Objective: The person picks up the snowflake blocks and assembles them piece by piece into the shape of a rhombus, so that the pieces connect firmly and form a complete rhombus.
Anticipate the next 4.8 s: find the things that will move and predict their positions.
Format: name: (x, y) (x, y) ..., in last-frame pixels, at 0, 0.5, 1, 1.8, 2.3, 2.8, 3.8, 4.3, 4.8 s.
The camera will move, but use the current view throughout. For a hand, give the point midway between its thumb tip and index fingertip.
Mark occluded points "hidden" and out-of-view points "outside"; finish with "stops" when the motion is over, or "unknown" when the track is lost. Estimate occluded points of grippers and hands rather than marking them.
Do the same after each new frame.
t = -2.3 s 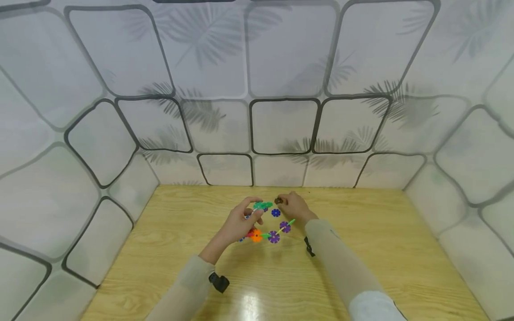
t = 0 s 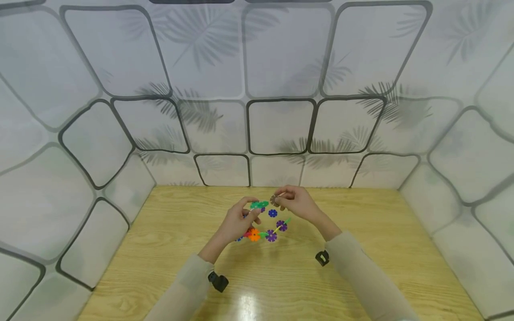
brown snowflake block: (274, 200) (272, 201) (272, 201) (268, 203) (264, 207) stops
right hand: (275, 197) (273, 200) (273, 200) (270, 202) (267, 206) (274, 199) (276, 207) (274, 210) (275, 212)

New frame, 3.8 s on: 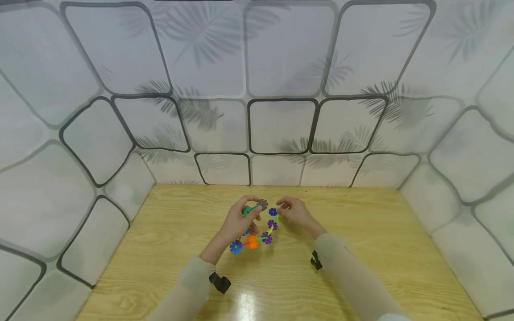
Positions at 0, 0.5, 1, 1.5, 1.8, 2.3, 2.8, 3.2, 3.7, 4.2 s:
dark blue snowflake block: (273, 211) (273, 211) (273, 211) (274, 208) (273, 204) (271, 202) (270, 201) (270, 202) (269, 202) (264, 202)
right hand: (276, 207) (274, 210) (275, 212) (276, 208) (274, 204) (272, 202) (271, 201) (270, 202) (269, 201) (266, 199)

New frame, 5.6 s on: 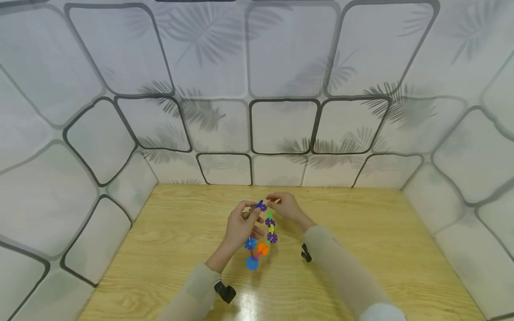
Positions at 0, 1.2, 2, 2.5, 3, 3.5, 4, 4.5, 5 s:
multicolored snowflake block assembly: (260, 235) (260, 234) (259, 234) (259, 233) (260, 232) (261, 232) (266, 231) (269, 229) (269, 228)
purple snowflake block: (263, 208) (264, 208) (268, 202) (267, 195) (265, 194) (265, 196) (266, 196) (264, 193) (262, 193)
left hand: (260, 207) (259, 206) (258, 205) (258, 205) (258, 204) (260, 204) (262, 203) (262, 200) (259, 196)
right hand: (267, 200) (264, 208) (270, 199) (268, 192) (267, 191) (267, 191) (266, 191) (270, 188) (274, 209)

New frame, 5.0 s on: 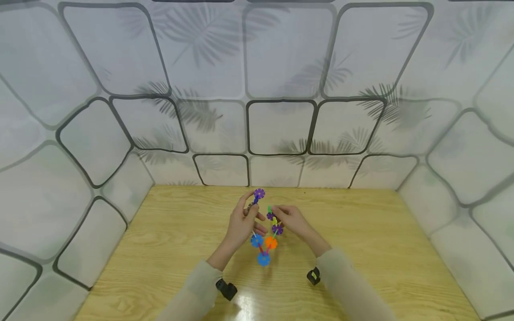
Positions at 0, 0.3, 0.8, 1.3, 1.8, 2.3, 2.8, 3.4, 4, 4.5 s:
multicolored snowflake block assembly: (266, 228) (267, 229) (266, 229) (266, 230) (268, 230) (271, 230) (272, 229) (276, 230) stops
purple snowflake block: (259, 193) (260, 194) (261, 195) (262, 196) (263, 195) (265, 195) (269, 196) (275, 199) (273, 203) (273, 208)
left hand: (256, 196) (256, 198) (259, 198) (259, 198) (261, 198) (262, 197) (267, 199) (269, 213) (268, 215) (265, 217)
right hand: (271, 210) (270, 208) (267, 203) (266, 201) (268, 196) (268, 196) (273, 196) (278, 198) (278, 214) (279, 215)

